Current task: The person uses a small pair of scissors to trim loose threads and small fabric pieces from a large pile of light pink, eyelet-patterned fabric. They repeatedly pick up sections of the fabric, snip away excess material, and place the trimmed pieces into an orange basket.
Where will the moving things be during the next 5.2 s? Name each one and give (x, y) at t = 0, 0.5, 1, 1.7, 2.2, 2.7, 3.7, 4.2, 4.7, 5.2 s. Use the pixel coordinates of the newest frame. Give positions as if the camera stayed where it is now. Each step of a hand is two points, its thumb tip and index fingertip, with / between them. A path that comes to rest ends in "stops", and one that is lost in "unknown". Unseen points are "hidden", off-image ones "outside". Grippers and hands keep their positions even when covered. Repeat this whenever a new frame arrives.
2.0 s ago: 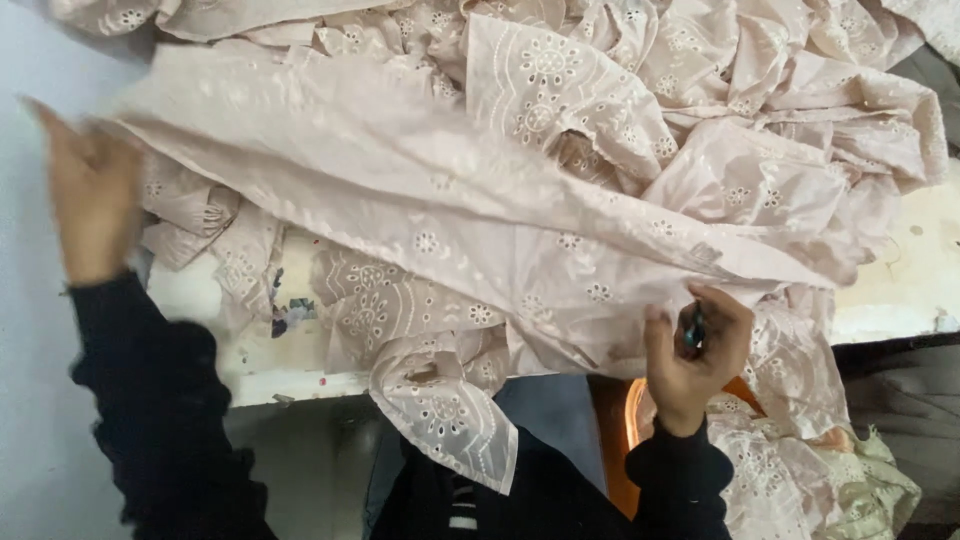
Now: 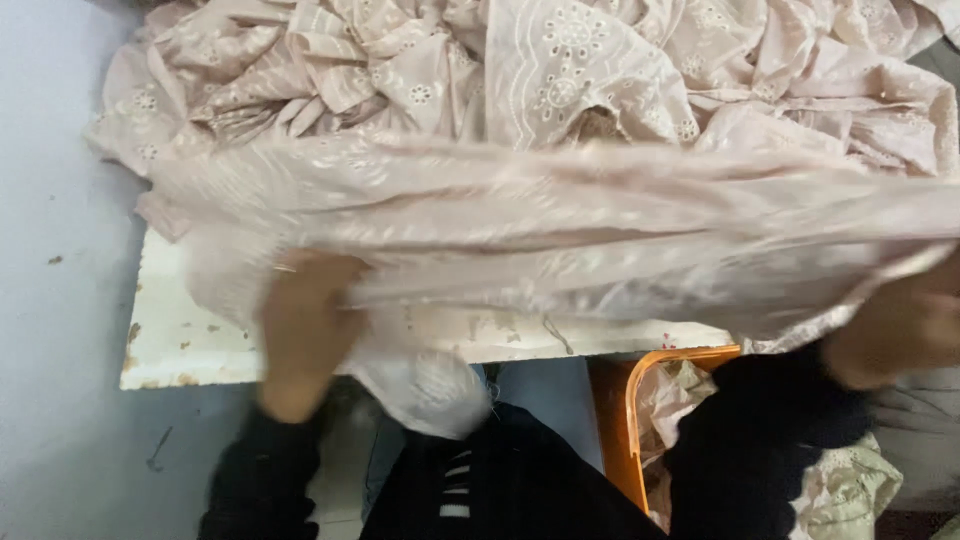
small black and teal thread scissors: hidden hidden (877, 148) (838, 241) hidden hidden (505, 299) (503, 305) (544, 304) (534, 319)
light pink eyelet garment: (555, 240) (576, 277) (629, 176) (616, 180) (567, 265) (596, 234) (651, 175) (648, 178) stops
left hand: (345, 314)/(365, 268) (194, 261)/(243, 211) (272, 170)/(231, 152) (389, 345)/(398, 345) (112, 135)/(139, 108) (400, 164)/(397, 143) (492, 304)/(501, 260) (495, 316)/(507, 259) (506, 320)/(496, 244) (500, 313)/(495, 247)

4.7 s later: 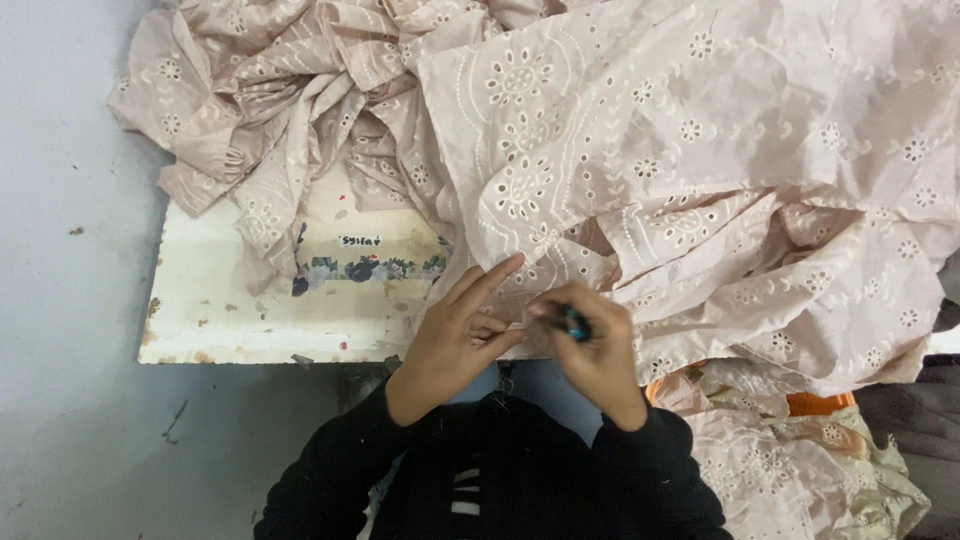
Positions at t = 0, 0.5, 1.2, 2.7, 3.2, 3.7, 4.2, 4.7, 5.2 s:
small black and teal thread scissors: (569, 321) (557, 336) (549, 330) (582, 400) (597, 371) (617, 335) (643, 287) (510, 283) (515, 289)
light pink eyelet garment: (690, 195) (690, 201) (690, 198) (544, 267) (611, 204) (668, 150) (667, 135) (667, 145) (665, 146)
left hand: (527, 335)/(521, 255) (521, 327)/(520, 259) (508, 321)/(495, 243) (77, 176)/(96, 183) unknown
right hand: (529, 317)/(531, 311) (533, 335)/(556, 330) (525, 335)/(548, 329) (612, 396)/(611, 378) unknown

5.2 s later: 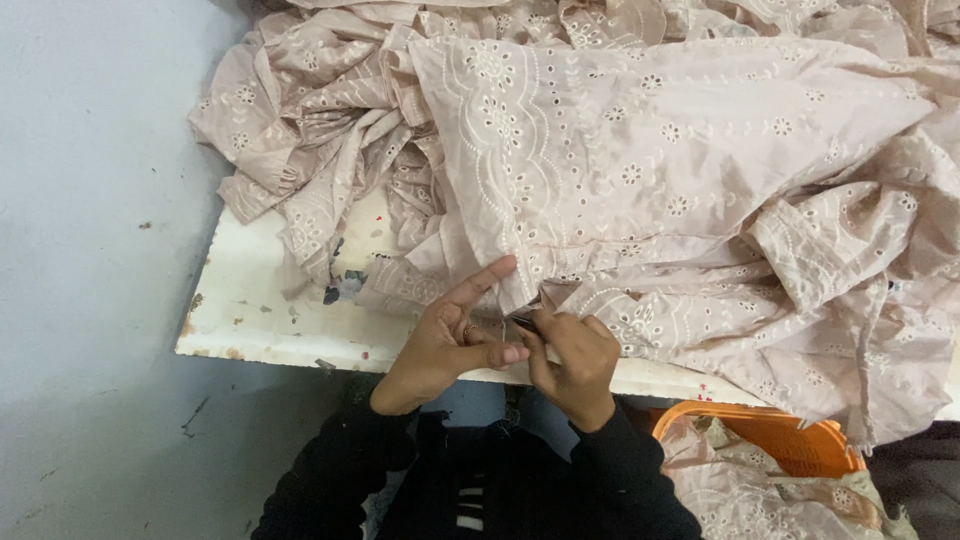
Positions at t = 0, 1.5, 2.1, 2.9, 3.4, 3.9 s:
small black and teal thread scissors: (528, 326) (535, 344) (561, 373) (622, 399) (712, 271) (767, 282)
light pink eyelet garment: (675, 207) (673, 212) (672, 216) (646, 204) (660, 200) (687, 204)
left hand: (516, 358)/(509, 277) (529, 370)/(529, 297) (474, 286)/(481, 249) (136, 97)/(141, 67) (524, 231)/(550, 218) (624, 201)/(624, 210)
right hand: (522, 327)/(527, 320) (527, 339)/(531, 334) (559, 341)/(543, 332) (613, 364)/(611, 358) (720, 263)/(734, 233) (721, 261)/(736, 264)

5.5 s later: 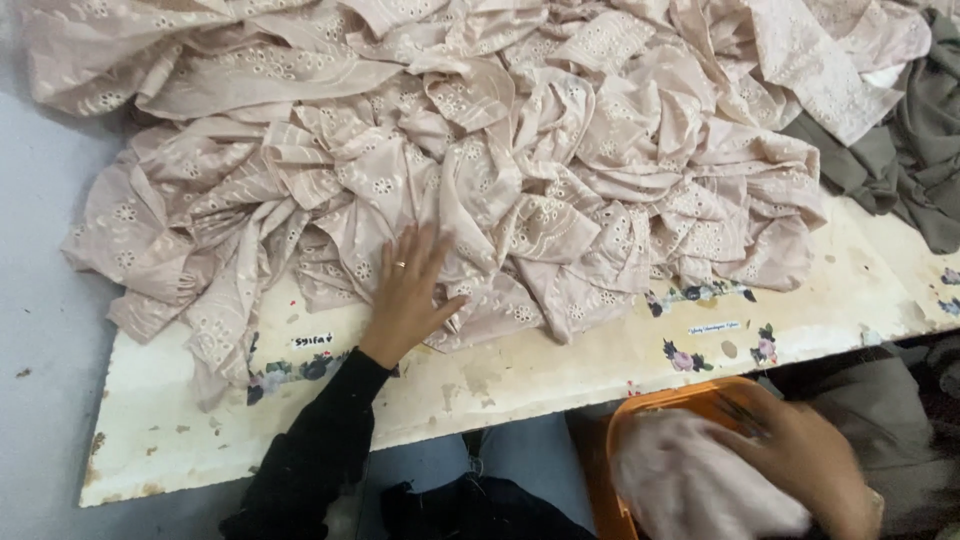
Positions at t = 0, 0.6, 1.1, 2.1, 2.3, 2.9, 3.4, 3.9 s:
small black and teal thread scissors: (742, 417) (538, 165) (539, 461) (463, 449) (483, 446) (559, 358) (546, 334) (546, 332)
light pink eyelet garment: (698, 480) (741, 449) stops
light pink eyelet garment: (458, 247) (461, 276) (495, 299) (416, 330) (429, 335) (425, 340) (415, 357) (417, 364)
left hand: (468, 292)/(453, 235) (498, 414)/(502, 412) (487, 218)/(546, 217) (445, 185)/(441, 168) (460, 203)/(443, 162) (499, 267)/(496, 261) (503, 288)/(509, 302) (514, 303)/(514, 311)
right hand: (712, 435)/(731, 385) (529, 173)/(536, 175) (535, 448)/(497, 461) (464, 469)/(427, 437) (472, 474)/(435, 438) (533, 359)/(537, 332) (528, 330)/(539, 315) (530, 324)/(537, 318)

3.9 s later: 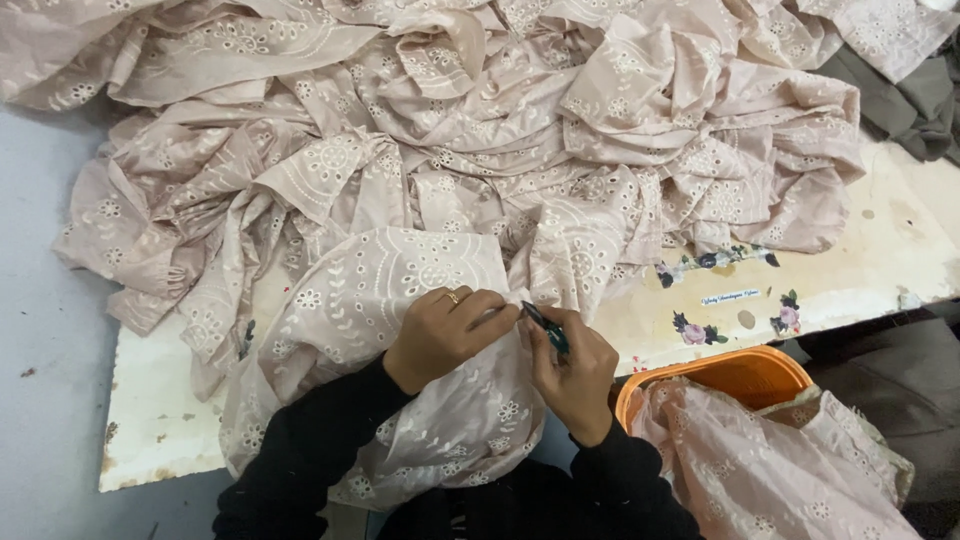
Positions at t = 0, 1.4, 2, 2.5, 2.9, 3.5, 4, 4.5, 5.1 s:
small black and teal thread scissors: (547, 328) (505, 329) (506, 338) (532, 308) (523, 319) (512, 352) (512, 350) (515, 352) (548, 334)
light pink eyelet garment: (413, 368) (381, 373) (380, 376) (377, 375) (376, 379) (377, 382) (377, 381) (380, 376) (409, 359)
left hand: (511, 302)/(511, 310) (465, 343)/(448, 315) (452, 340)/(449, 314) (408, 317)/(419, 320) (439, 332)/(424, 289) (446, 337)/(428, 288) (447, 337)/(429, 284) (448, 338)/(464, 332) (304, 312)/(285, 287)
right hand: (531, 321)/(538, 313) (454, 327)/(460, 320) (454, 340)/(458, 323) (489, 306)/(495, 298) (481, 320)/(501, 295) (488, 356)/(500, 343) (488, 357)/(500, 341) (491, 357)/(503, 345) (510, 329)/(528, 307)

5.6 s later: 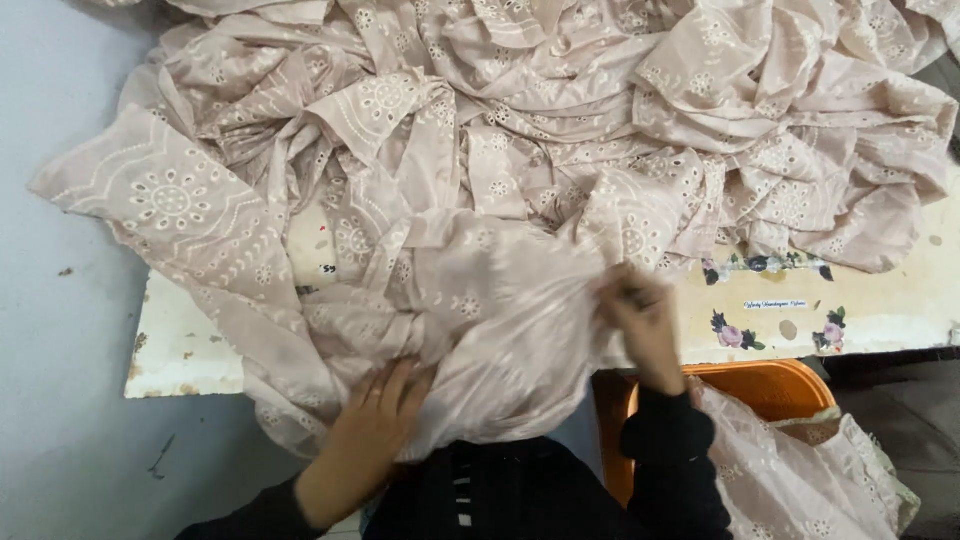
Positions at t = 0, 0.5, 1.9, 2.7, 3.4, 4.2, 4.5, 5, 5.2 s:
small black and teal thread scissors: (636, 299) (776, 216) (747, 314) (617, 342) (599, 308) (582, 365) (589, 444) (547, 367) (546, 370)
light pink eyelet garment: (420, 322) (369, 155) (419, 141) (393, 165) (390, 171) (381, 173) stops
left hand: (399, 431)/(426, 374) (25, 17)/(63, 63) (431, 29)/(420, 32) (555, 389)/(567, 361) (528, 369)/(529, 372) (491, 347)/(489, 355) (498, 343)/(490, 349) (505, 344)/(489, 347) (508, 347)/(492, 349)
right hand: (606, 289)/(598, 295) (719, 195)/(761, 145) (769, 278)/(752, 262) (583, 334)/(587, 337) (570, 294)/(566, 307) (529, 360)/(532, 353) (533, 440)/(539, 436) (525, 371)/(541, 356) (527, 369)/(537, 358)

